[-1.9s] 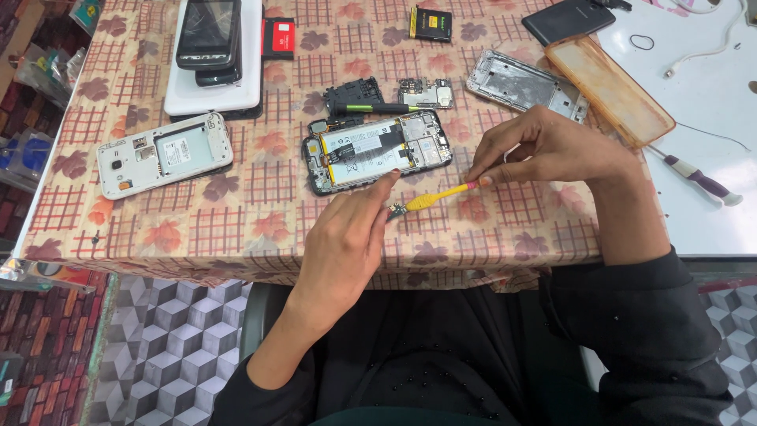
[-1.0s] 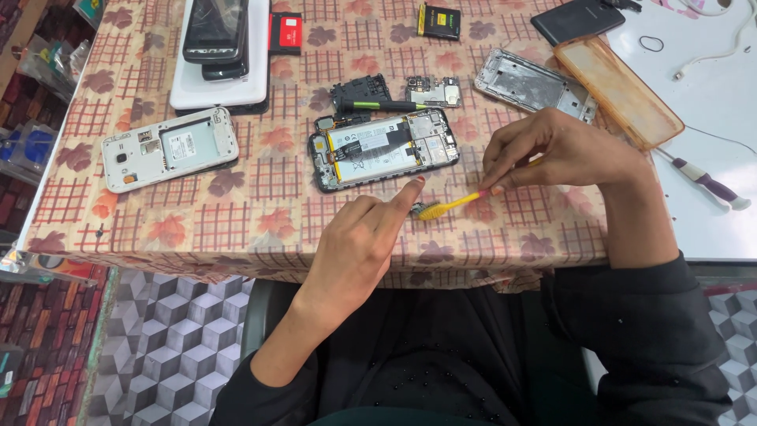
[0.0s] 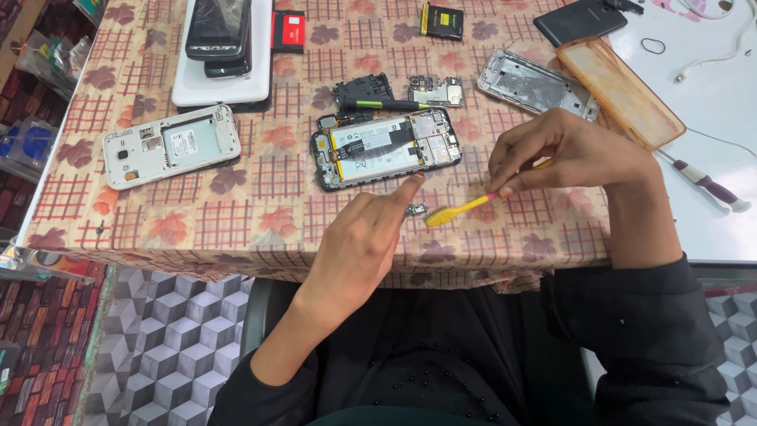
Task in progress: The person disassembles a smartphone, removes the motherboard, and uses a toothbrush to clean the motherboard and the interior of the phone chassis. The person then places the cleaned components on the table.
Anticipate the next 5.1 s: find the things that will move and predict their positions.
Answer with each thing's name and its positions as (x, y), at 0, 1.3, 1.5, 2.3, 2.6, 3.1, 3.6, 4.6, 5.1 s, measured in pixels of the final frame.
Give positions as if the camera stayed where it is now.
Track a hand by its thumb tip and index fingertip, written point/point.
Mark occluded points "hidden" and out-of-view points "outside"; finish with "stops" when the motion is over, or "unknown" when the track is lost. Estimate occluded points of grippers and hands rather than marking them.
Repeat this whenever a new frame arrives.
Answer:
yellow and pink toothbrush: (486, 199) (463, 191) (468, 194) (479, 190) (486, 131) (501, 85) (477, 130) (469, 152) (462, 185)
small charging port board: (415, 211) (423, 214) (417, 216) (408, 210) (351, 191) (257, 160) stops
black-edged phone chassis: (386, 148) (386, 148) (386, 148) (386, 148) (386, 148) (386, 148) (385, 148) (406, 196) (410, 197)
white battery with yellow edges: (375, 149) (375, 149) (375, 149) (375, 149) (375, 149) (375, 149) (374, 149) (395, 199) (404, 196)
left hand: (389, 222)/(412, 174) (383, 226)/(409, 173) (393, 221)/(408, 175) (388, 212)/(405, 168) (317, 174)/(315, 146) (298, 170)/(286, 143) (330, 195)/(336, 186) (369, 215)/(356, 194) (351, 211)/(359, 183)
right hand: (509, 194)/(488, 185) (488, 187)/(470, 177) (493, 189)/(474, 180) (502, 187)/(487, 180) (500, 145)/(493, 126) (509, 89)/(510, 80) (478, 142)/(474, 127) (468, 162)/(467, 167) (466, 205)/(449, 189)

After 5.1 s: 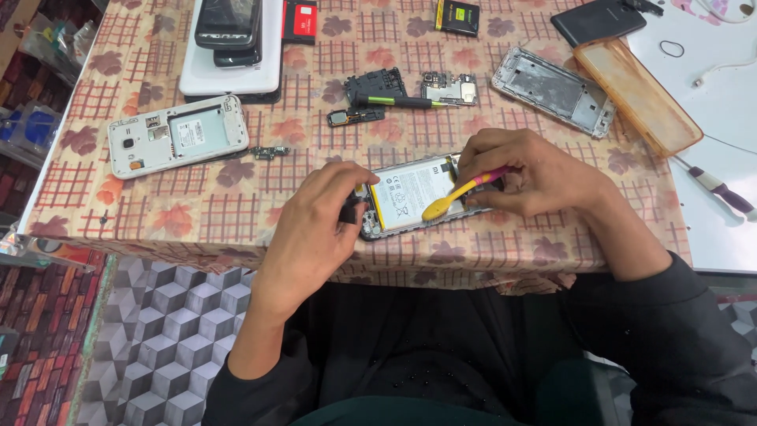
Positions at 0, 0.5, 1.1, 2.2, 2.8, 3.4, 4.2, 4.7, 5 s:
yellow and pink toothbrush: (473, 183) (471, 184) (509, 162) (491, 174) (533, 127) (516, 160) (508, 150) (516, 151) (521, 150)
black-edged phone chassis: (420, 195) (423, 195) (439, 196) (419, 177) stops
white battery with yellow edges: (414, 194) (417, 194) (441, 180) (314, 141) (307, 144) stops
left hand: (360, 207)/(369, 179) (370, 207)/(377, 181) (429, 226)/(416, 163) (303, 169)/(309, 136) (346, 191)/(349, 144) (402, 218)/(409, 187) (398, 211)/(393, 160) (397, 210)/(391, 166) (397, 210)/(391, 167)
right hand: (476, 205)/(459, 187) (480, 199)/(465, 188) (494, 185)/(491, 175) (476, 202)/(456, 137) (558, 133)/(542, 117) (542, 160)/(524, 148) (534, 154)/(517, 141) (537, 155)/(522, 141) (542, 153)/(529, 140)

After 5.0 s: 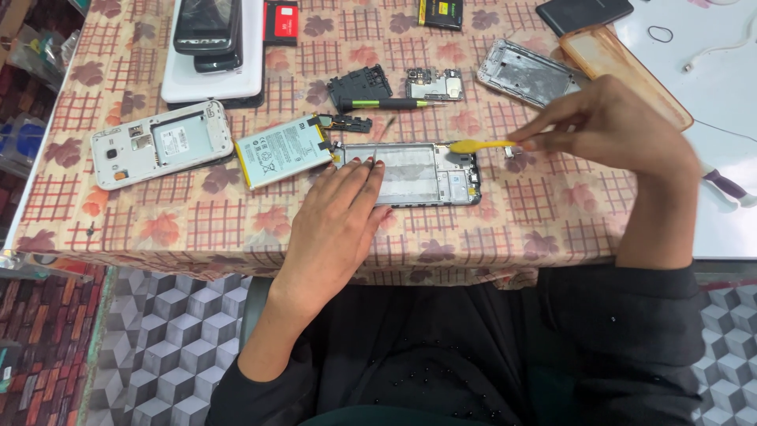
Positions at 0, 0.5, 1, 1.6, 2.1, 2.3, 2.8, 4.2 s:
yellow and pink toothbrush: (510, 143) (529, 161) (524, 134) (503, 190) (478, 159) (477, 162) (470, 158) (475, 79)
black-edged phone chassis: (405, 174) (406, 177) (407, 176) (406, 176) (405, 178) (406, 179) (429, 187) (435, 187)
left hand: (386, 209)/(378, 166) (386, 210)/(378, 165) (386, 208)/(379, 164) (385, 209)/(378, 163) (385, 210)/(355, 142) (386, 211)/(358, 141) (396, 222)/(374, 147) (383, 225)/(331, 127)
right hand: (530, 145)/(517, 132) (560, 156)/(537, 146) (552, 132)/(535, 120) (531, 187)/(511, 180) (512, 160)/(492, 149) (509, 159)/(495, 154) (506, 154)/(489, 160) (512, 96)/(504, 92)

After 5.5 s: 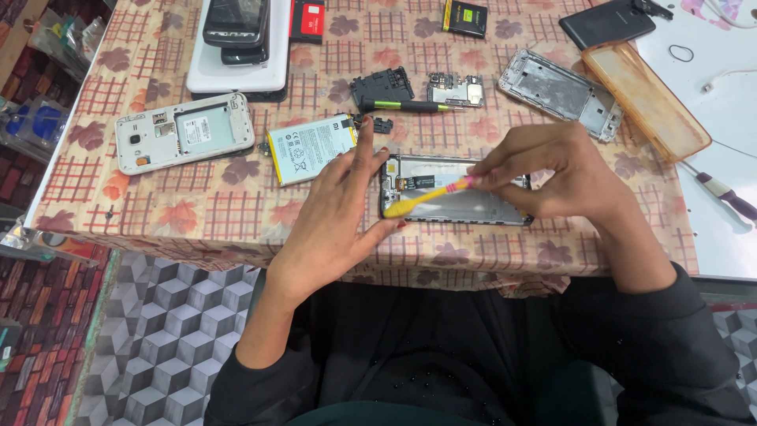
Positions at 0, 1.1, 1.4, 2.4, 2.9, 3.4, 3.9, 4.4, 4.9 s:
yellow and pink toothbrush: (452, 187) (531, 53) (453, 87) (440, 108) (453, 134) (445, 135) (443, 124) (434, 138) (434, 139)
motherboard with silver shields: (455, 90) (455, 90) (448, 105) (415, 158) (391, 144) (397, 141) (389, 135) (395, 138) (375, 121)
left hand: (404, 223)/(361, 120) (403, 217)/(394, 153) (405, 213)/(401, 154) (401, 201)/(401, 141) (381, 183)/(366, 130) (376, 173)/(376, 135) (372, 169)/(368, 131) (375, 170)/(370, 132) (362, 166)/(353, 126)
right hand: (492, 187)/(485, 184) (527, 89)/(537, 66) (459, 122)/(470, 75) (469, 140)/(446, 112) (477, 140)/(466, 118) (471, 138)/(465, 123) (466, 128)/(467, 118) (460, 142)/(458, 129) (456, 144)/(452, 129)

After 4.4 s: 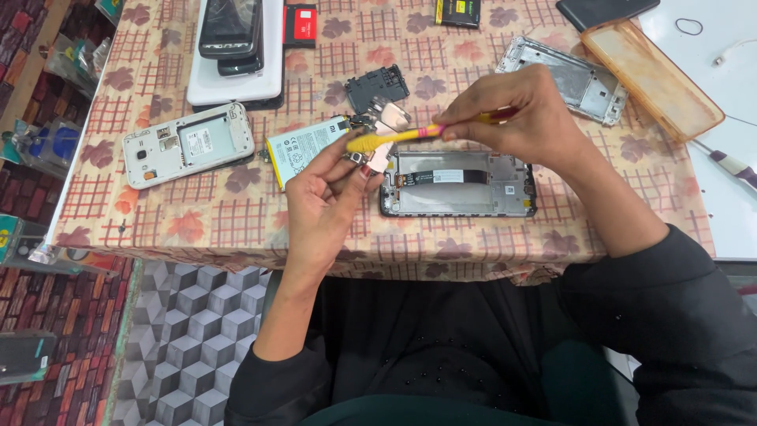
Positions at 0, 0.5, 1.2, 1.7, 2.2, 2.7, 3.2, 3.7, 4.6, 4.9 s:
yellow and pink toothbrush: (423, 133) (423, 133) (419, 128) (424, 125) (424, 141) (431, 131) (435, 133) (429, 145) (460, 115) (459, 129)
motherboard with silver shields: (377, 136) (355, 120) (380, 140) (368, 130) (366, 126) (360, 128) (354, 122) (356, 136) (368, 154) (370, 153)
left hand: (367, 169)/(360, 131) (353, 165)/(342, 127) (361, 170)/(354, 134) (359, 166)/(352, 128) (340, 154)/(349, 127) (326, 150)/(340, 136) (321, 147)/(332, 134) (321, 155)/(333, 142) (348, 154)/(361, 152) (351, 157)/(362, 152)
right hand: (449, 134)/(446, 122) (446, 137)/(440, 122) (444, 131)/(442, 116) (445, 129)/(446, 120) (445, 144)/(444, 130) (458, 132)/(453, 120) (460, 133)/(456, 121) (454, 148)/(449, 134) (487, 118)/(482, 100) (485, 131)/(478, 112)

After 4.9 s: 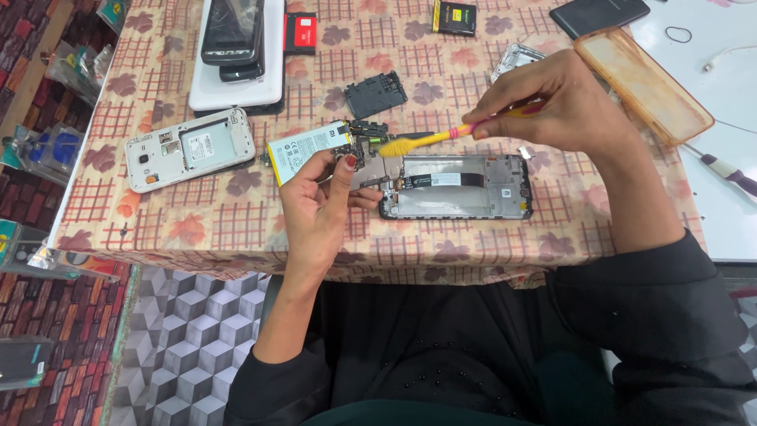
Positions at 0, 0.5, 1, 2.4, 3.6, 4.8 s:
yellow and pink toothbrush: (454, 133) (459, 131) (453, 124) (438, 148) (430, 148) (436, 116)
motherboard with silver shields: (367, 156) (361, 154) (355, 151) (372, 145) (384, 144) (381, 152)
left hand: (348, 161)/(359, 156) (344, 160)/(356, 158) (334, 156)/(352, 155) (345, 159)/(362, 136) (355, 186)/(358, 138) (360, 175)/(354, 136)
right hand: (480, 135)/(472, 115) (485, 131)/(477, 113) (480, 126)/(474, 107) (463, 151)/(455, 134) (456, 151)/(449, 138) (461, 121)/(459, 106)

